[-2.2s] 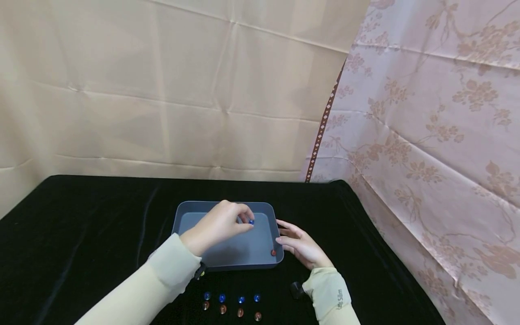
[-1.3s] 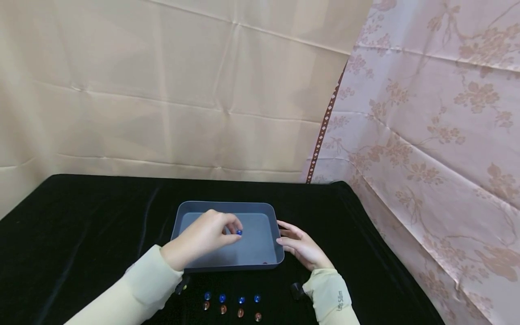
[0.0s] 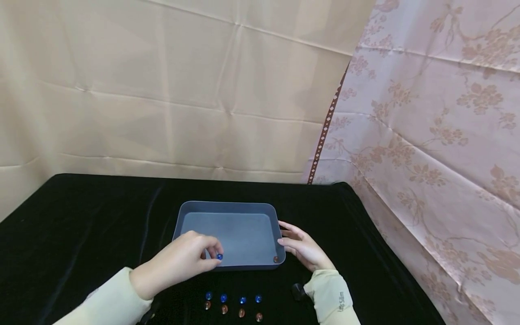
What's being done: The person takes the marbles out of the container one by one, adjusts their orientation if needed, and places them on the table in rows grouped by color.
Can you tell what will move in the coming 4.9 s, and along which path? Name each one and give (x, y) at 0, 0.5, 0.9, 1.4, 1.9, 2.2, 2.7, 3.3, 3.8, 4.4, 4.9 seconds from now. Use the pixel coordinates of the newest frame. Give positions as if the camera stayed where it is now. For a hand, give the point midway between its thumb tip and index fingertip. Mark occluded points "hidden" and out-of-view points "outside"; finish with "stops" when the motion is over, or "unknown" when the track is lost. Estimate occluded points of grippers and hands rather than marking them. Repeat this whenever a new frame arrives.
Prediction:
blue glass marble: (219, 256) (211, 270) (203, 279) (198, 284) (196, 287) stops
left hand: (223, 261) (214, 274) (207, 283) (201, 288) (199, 292) (198, 292) (197, 293) (198, 293) (204, 281) (219, 258) (230, 246)

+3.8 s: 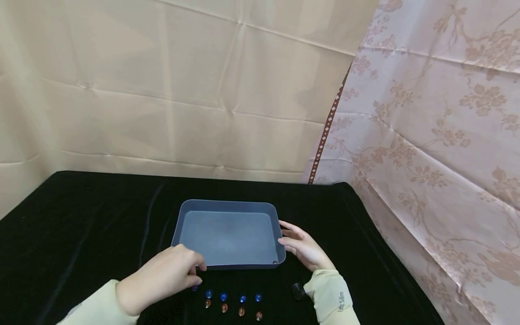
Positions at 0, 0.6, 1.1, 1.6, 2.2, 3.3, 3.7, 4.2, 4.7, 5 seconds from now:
left hand: (205, 279) (220, 257) (230, 245) (246, 237) (262, 239) (277, 250) (279, 256) (280, 259) stops

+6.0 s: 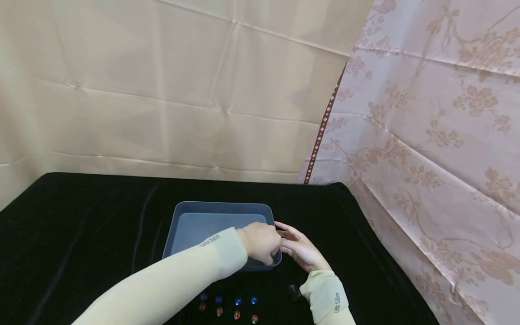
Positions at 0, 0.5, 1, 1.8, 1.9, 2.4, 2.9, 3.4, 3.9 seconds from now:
amber glass marble: hidden hidden (268, 249) (257, 247) (255, 249) (238, 261) (219, 273) (205, 292) (194, 305)
left hand: (273, 262) (274, 258) (273, 255) (260, 252) (258, 254) (241, 265) (223, 277) (208, 295) (198, 309)

